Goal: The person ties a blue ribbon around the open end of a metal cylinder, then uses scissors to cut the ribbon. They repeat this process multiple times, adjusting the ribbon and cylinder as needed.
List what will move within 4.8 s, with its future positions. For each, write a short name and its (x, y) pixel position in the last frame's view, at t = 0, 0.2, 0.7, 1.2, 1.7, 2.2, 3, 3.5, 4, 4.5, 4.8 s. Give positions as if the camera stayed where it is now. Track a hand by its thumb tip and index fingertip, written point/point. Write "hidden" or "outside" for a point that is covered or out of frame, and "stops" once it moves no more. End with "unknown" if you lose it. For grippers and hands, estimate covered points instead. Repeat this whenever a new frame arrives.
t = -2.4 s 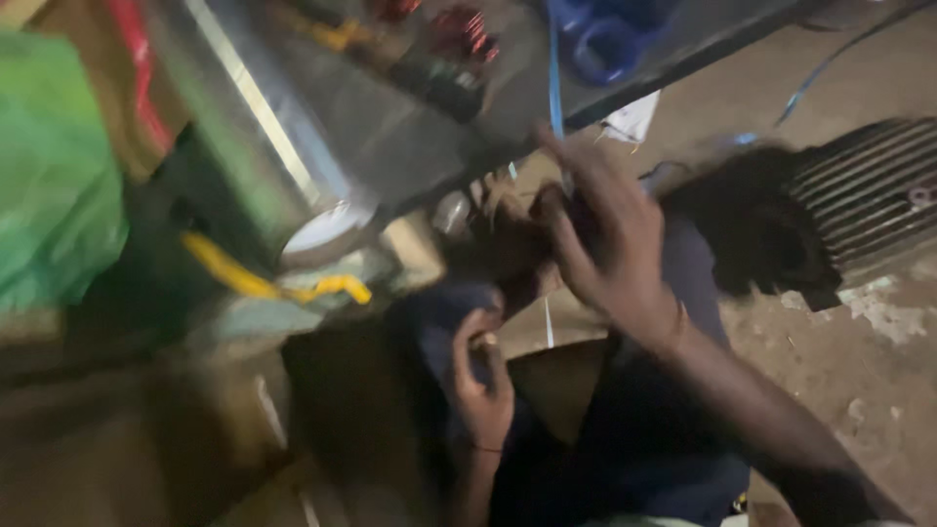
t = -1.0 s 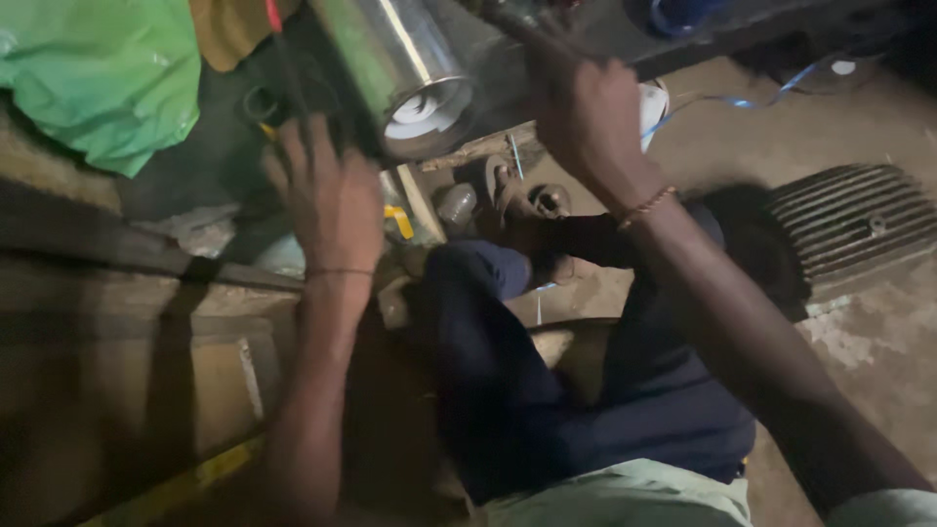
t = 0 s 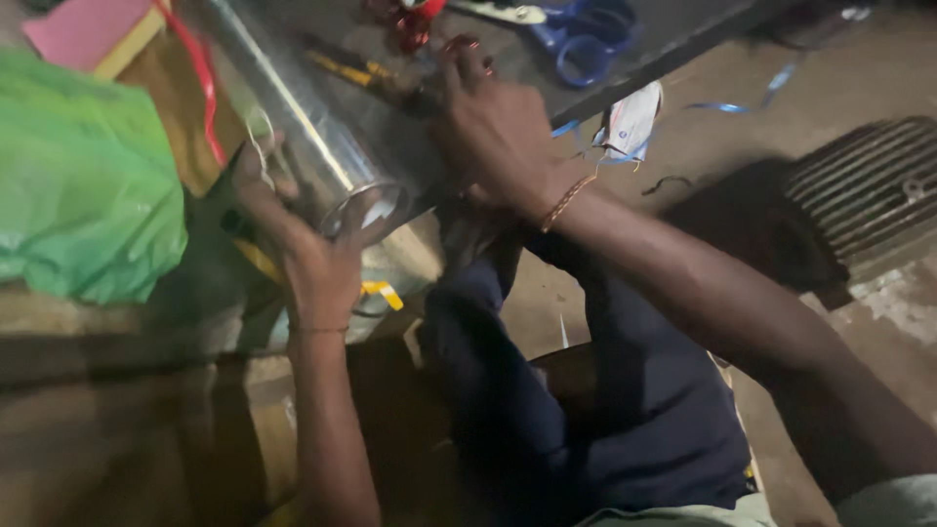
shiny metal cylinder: (300, 117) (282, 106) (339, 98) (332, 107) (330, 123) (335, 97) (333, 115) (333, 130) stops
blue ribbon: (710, 107) (710, 107) (666, 97) (651, 93) (686, 142) (679, 118) (619, 133) (617, 143) (589, 220) (672, 261) (661, 255)
twisted white wire loop: (263, 149) (267, 180) (330, 88) (289, 110) (283, 130) (244, 161) (273, 180) (404, 263) (434, 267) (480, 308) (497, 322)
left hand: (375, 191)/(261, 140) (340, 218)/(254, 160) (406, 184)/(310, 112) (401, 184)/(287, 127) (355, 184)/(311, 175) (370, 200)/(285, 151) (368, 193)/(308, 196) (398, 302)/(428, 301) (453, 289)/(473, 281) (444, 294)/(444, 275) (463, 313)/(457, 299)
right hand: (439, 128)/(445, 50) (469, 174)/(492, 105) (447, 176)/(435, 133) (431, 154)/(426, 120) (454, 160)/(428, 118) (413, 92)/(388, 66) (425, 179)/(409, 100) (407, 176)/(406, 95) (493, 345)/(490, 303) (565, 352)/(546, 336) (552, 361)/(561, 343)

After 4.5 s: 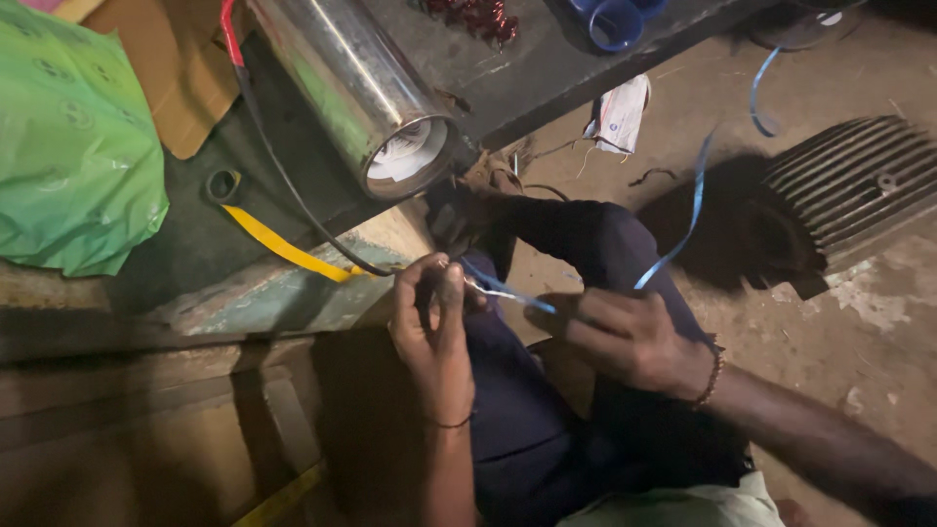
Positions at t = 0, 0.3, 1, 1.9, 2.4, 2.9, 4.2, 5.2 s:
blue ribbon: (681, 242) (672, 235) (711, 205) (604, 147) (622, 141) (596, 178) (624, 167) (611, 137)
twisted white wire loop: (486, 290) (502, 303) (467, 221) (417, 175) (387, 148) (395, 165) (417, 169) (417, 169)
left hand: (452, 274)/(449, 255) (470, 294)/(463, 280) (422, 262)/(409, 232) (425, 312)/(420, 295) (428, 314)/(422, 294) (414, 304)/(385, 290) (379, 164)/(355, 185) (401, 197)/(351, 173)
right hand: (570, 335)/(554, 318) (560, 343)/(572, 324) (531, 248)/(525, 222) (445, 176)/(445, 153) (450, 159)/(444, 136) (454, 225)/(447, 210) (475, 231)/(460, 182) (448, 162)/(432, 129)

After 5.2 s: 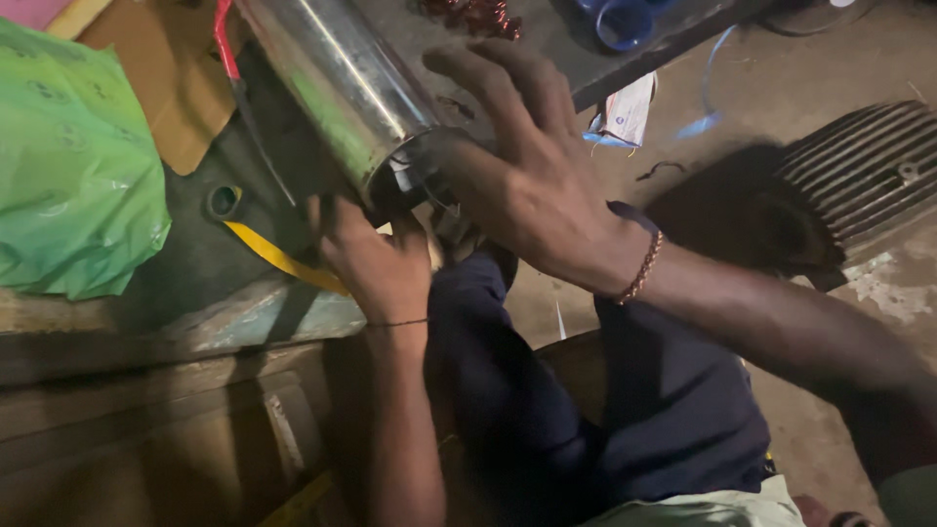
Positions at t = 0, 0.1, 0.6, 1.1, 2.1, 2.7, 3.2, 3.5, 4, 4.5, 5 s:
blue ribbon: (622, 142) (631, 170) (640, 165) (648, 145) (696, 172) (682, 165) (688, 154) (677, 150) (669, 155) (670, 163) (652, 173)
twisted white wire loop: (422, 188) (422, 188) (422, 188) (422, 188) (422, 188) (422, 188) (422, 188) (422, 188) (422, 188) (422, 188) (439, 236)
left hand: (406, 205)/(354, 183) (413, 205)/(344, 174) (414, 194)/(353, 163) (413, 184)/(333, 139) (438, 243)/(430, 232) (440, 241)/(425, 234) (455, 341)/(445, 337) (490, 358)/(483, 352) (495, 362)/(488, 354) (485, 298)/(462, 286) (453, 224)/(429, 205)
right hand: (453, 172)/(436, 140) (460, 181)/(437, 143) (465, 182)/(436, 141) (448, 166)/(411, 130) (511, 250)/(496, 214) (493, 218)/(487, 195) (457, 171)/(433, 144) (460, 178)/(423, 155) (452, 171)/(436, 145) (459, 180)/(433, 145) (446, 198)/(426, 162)

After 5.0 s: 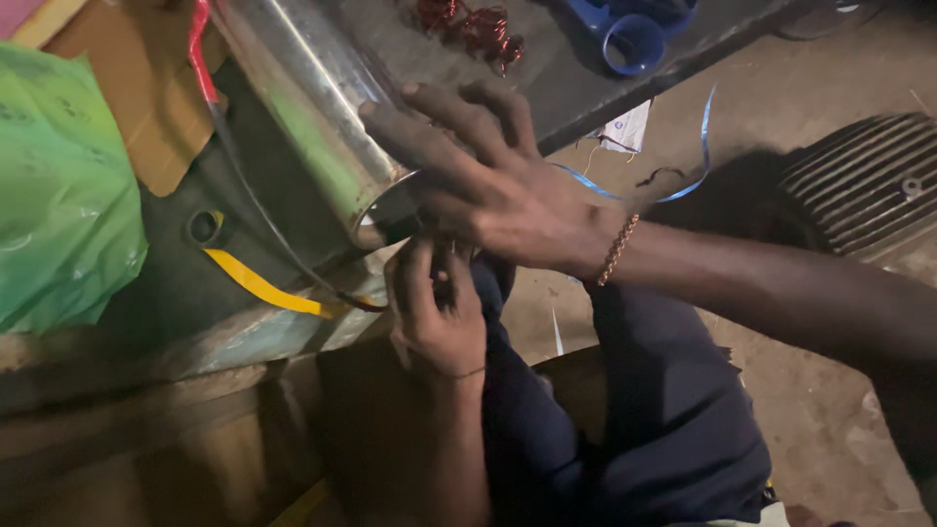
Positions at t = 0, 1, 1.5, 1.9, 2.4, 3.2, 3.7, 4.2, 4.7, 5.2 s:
blue ribbon: (659, 199) (635, 130) (610, 118) (503, 255) (496, 272) (488, 274) (515, 199) (516, 206) (520, 206) (502, 206)
twisted white wire loop: (437, 288) (466, 364) (434, 290) (434, 245) (441, 238) (427, 214) (430, 218) (429, 233) (428, 248) (424, 251)
left hand: (449, 247)/(424, 228) (493, 407)/(490, 401) (450, 305)/(446, 291) (433, 269)/(439, 257) (431, 254)/(427, 249) (413, 249)/(424, 228) (416, 249)/(407, 226) (405, 265)/(394, 254) (399, 255)/(401, 245) (414, 277)/(412, 277)
right hand: (442, 221)/(421, 184) (463, 247)/(464, 220) (460, 256)/(457, 224) (545, 290)/(542, 276) (526, 301)/(529, 282) (509, 311)/(517, 270) (461, 269)/(448, 232) (456, 306)/(426, 285) (473, 286)/(461, 255) (471, 281)/(458, 253)

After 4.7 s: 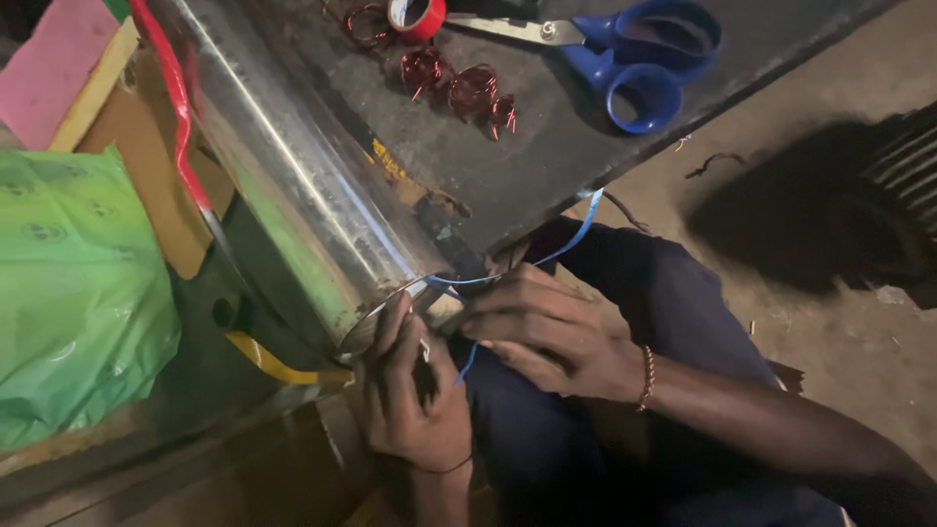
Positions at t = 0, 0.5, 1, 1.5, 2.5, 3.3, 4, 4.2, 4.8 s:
shiny metal cylinder: (286, 173) (286, 173) (286, 173) (286, 173) (286, 173) (326, 188) (328, 195) (329, 194) (324, 201)
blue ribbon: (534, 263) (516, 263) (514, 261) (515, 260) (593, 198) (563, 105) (566, 79) (558, 74) (597, 91)
twisted white wire loop: (425, 346) (422, 349) (403, 344) (424, 340) hidden (420, 343) stops
left hand: (412, 321)/(412, 312) (428, 344)/(424, 347) (407, 338)/(394, 326) (423, 321)/(423, 318) (418, 280)/(288, 297) (382, 294)/(310, 241) (384, 300)/(314, 243) (389, 301)/(309, 241) (390, 288)/(308, 245)
right hand: (489, 351)/(473, 323) (487, 344)/(470, 318) (488, 333)/(475, 315) (485, 334)/(475, 311) (491, 273)/(459, 258) (472, 276)/(459, 252) (451, 271)/(430, 255) (445, 275)/(419, 250) (478, 277)/(469, 257)

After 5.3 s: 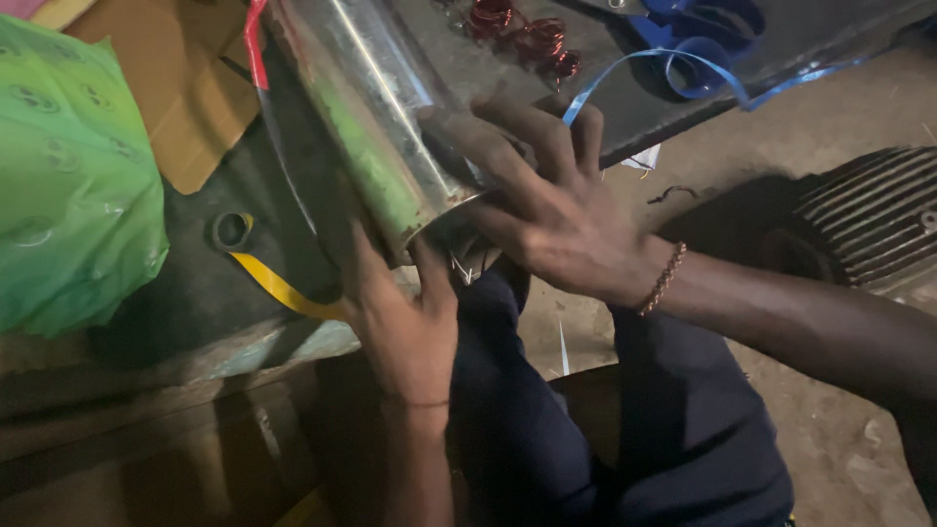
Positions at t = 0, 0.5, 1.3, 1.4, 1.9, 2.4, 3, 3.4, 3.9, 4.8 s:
shiny metal cylinder: (378, 124) (378, 119) (388, 108) stops
blue ribbon: (622, 60) (627, 66) (528, 196) (528, 196) (529, 194) (547, 257) (644, 262) (634, 235) (649, 286) (596, 245)
left hand: (423, 238)/(342, 188) (463, 267)/(456, 255) (605, 403)/(604, 391) (609, 390)/(606, 370) (445, 245)/(460, 243) (438, 245)/(468, 257) (440, 233)/(410, 205) (436, 258)/(411, 250) (432, 267)/(442, 266) (442, 296)/(429, 285)
right hand: (492, 244)/(479, 204) (466, 247)/(470, 215) (623, 341)/(604, 310) (618, 332)/(603, 302) (563, 223)/(569, 178) (562, 281)/(549, 250) (555, 308)/(539, 275) (540, 310)/(520, 274) (534, 376)/(502, 336) (437, 237)/(415, 247)

